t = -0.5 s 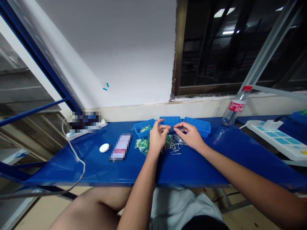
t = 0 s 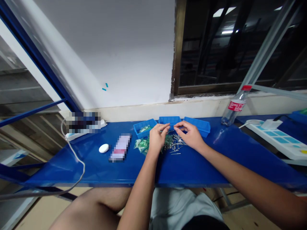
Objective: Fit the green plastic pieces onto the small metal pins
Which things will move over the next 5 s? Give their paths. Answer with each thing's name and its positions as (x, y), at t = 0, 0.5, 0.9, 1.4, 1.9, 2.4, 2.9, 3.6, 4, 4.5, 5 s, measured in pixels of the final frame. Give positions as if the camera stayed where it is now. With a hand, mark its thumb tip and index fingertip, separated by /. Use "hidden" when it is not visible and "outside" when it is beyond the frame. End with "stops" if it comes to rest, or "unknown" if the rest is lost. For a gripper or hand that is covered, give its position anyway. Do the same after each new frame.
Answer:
small metal pin: (173, 128) (172, 130) (175, 128) (171, 130) (173, 130) (174, 124) (168, 119) hidden hidden hidden hidden
left hand: (170, 128)/(171, 125) (172, 131)/(171, 125) (173, 128)/(170, 122) (172, 130)/(169, 121) (172, 130)/(170, 121) (170, 130)/(170, 127) (169, 134)/(170, 133) (166, 131)/(167, 127) (165, 129)/(165, 124) (166, 130)/(166, 125) (168, 131)/(169, 127)
right hand: (176, 128)/(174, 128) (175, 133)/(172, 131) (178, 131)/(174, 125) (173, 132)/(172, 131) (175, 129)/(175, 133) (174, 127)/(174, 128) (168, 120)/(167, 123) (169, 129)/(168, 129) (174, 135)/(171, 136) (176, 135)/(172, 136) (176, 132)/(171, 130)

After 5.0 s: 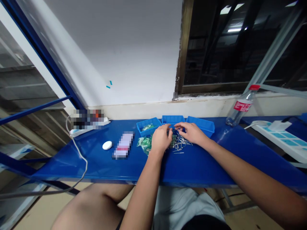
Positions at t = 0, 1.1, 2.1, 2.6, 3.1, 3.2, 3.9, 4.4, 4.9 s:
small metal pin: hidden (174, 128) (174, 127) (172, 126) (173, 128) (174, 128) (174, 128) (182, 118) (181, 119)
left hand: (171, 130)/(172, 125) (173, 130)/(170, 119) (173, 129)/(173, 121) (172, 127)/(173, 123) (173, 131)/(172, 123) (174, 132)/(173, 123) (174, 127)/(169, 117) (175, 129)/(176, 126) (173, 132)/(174, 131)
right hand: (180, 131)/(174, 128) (175, 127)/(175, 126) (176, 127)/(174, 126) (174, 129)/(173, 128) (175, 129)/(174, 129) (176, 129)/(175, 130) (174, 130)/(172, 132) (179, 122)/(177, 125) (179, 121)/(178, 125)

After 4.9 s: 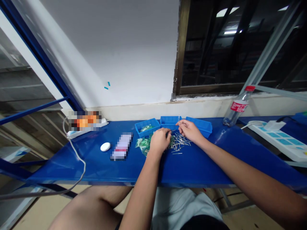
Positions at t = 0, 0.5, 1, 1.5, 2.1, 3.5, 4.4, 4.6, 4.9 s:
left hand: (171, 133)/(173, 132) (170, 133)/(172, 132) (170, 133)/(172, 133) (170, 130)/(172, 128) (171, 131)/(174, 126) (173, 128)/(174, 128) (162, 126)/(166, 126) (163, 126)/(167, 126) (165, 128)/(168, 126)
right hand: (177, 122)/(176, 126) (175, 131)/(171, 130) (176, 133)/(173, 133) (180, 128)/(174, 121) (174, 129)/(174, 128) (172, 130)/(172, 131) (173, 134)/(170, 134) (174, 131)/(172, 132) (174, 134)/(171, 133)

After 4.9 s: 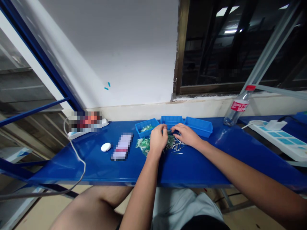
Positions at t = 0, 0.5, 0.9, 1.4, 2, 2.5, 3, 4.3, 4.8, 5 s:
small bag of green plastic pieces: (169, 133) (172, 125) (171, 123) (172, 125) (171, 128) (172, 127) (178, 124) (191, 110) (160, 115) (150, 124)
left hand: (165, 128)/(169, 126) (172, 130)/(168, 121) (170, 128)/(167, 123) (170, 129)/(169, 124) (170, 131)/(172, 127) (170, 130)/(169, 124) (175, 132)/(174, 125) (167, 123)/(168, 123) (172, 130)/(168, 137) (170, 134)/(168, 140)
right hand: (174, 134)/(171, 133) (177, 125)/(178, 123) (174, 128)/(176, 123) (174, 128)/(176, 125) (176, 123)/(175, 122) (173, 129)/(173, 127) (175, 126)/(177, 124) (189, 110)/(190, 108) (164, 114)/(160, 114) (153, 123)/(151, 124)

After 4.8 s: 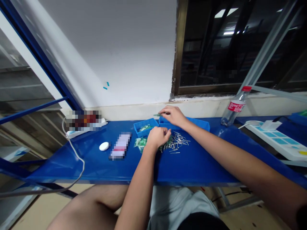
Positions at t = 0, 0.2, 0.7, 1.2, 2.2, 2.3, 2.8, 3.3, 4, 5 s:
small bag of green plastic pieces: (158, 115) (148, 124) (148, 126) (148, 126) (148, 126) (148, 126) (148, 126) (148, 126) hidden hidden
left hand: (170, 130)/(166, 137) (168, 134)/(166, 140) (166, 131)/(164, 137) (165, 129)/(164, 136) (170, 128)/(168, 134) (170, 129)/(169, 132) (170, 132)/(171, 134) (173, 134)/(174, 128) (170, 126)/(170, 124) (169, 129)/(167, 119)
right hand: (162, 114)/(158, 114) (152, 123)/(149, 123) (169, 130)/(166, 129) (173, 139)/(169, 138) (176, 129)/(170, 127) (176, 129)/(170, 126) (173, 129)/(171, 124) (173, 130)/(173, 124) (173, 129)/(170, 125) (172, 129)/(170, 131)

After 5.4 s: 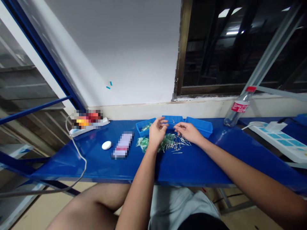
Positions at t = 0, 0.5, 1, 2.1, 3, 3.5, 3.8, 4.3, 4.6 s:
small metal pin: hidden hidden hidden (172, 127) (172, 129) (174, 128) (172, 128) (176, 119) (171, 125)
left hand: (167, 125)/(165, 118) (163, 122)/(162, 118) (169, 131)/(173, 125) (171, 128)/(173, 126) (171, 130)/(171, 122) (172, 128)/(171, 121) (171, 127)/(168, 118) (163, 122)/(162, 118) (161, 121)/(160, 118)
right hand: (174, 127)/(174, 130) (177, 130)/(175, 131) (181, 132)/(178, 131) (175, 129)/(171, 125) (173, 129)/(173, 129) (176, 127)/(175, 130) (172, 130)/(171, 133) (177, 122)/(175, 126) (173, 126)/(173, 128)

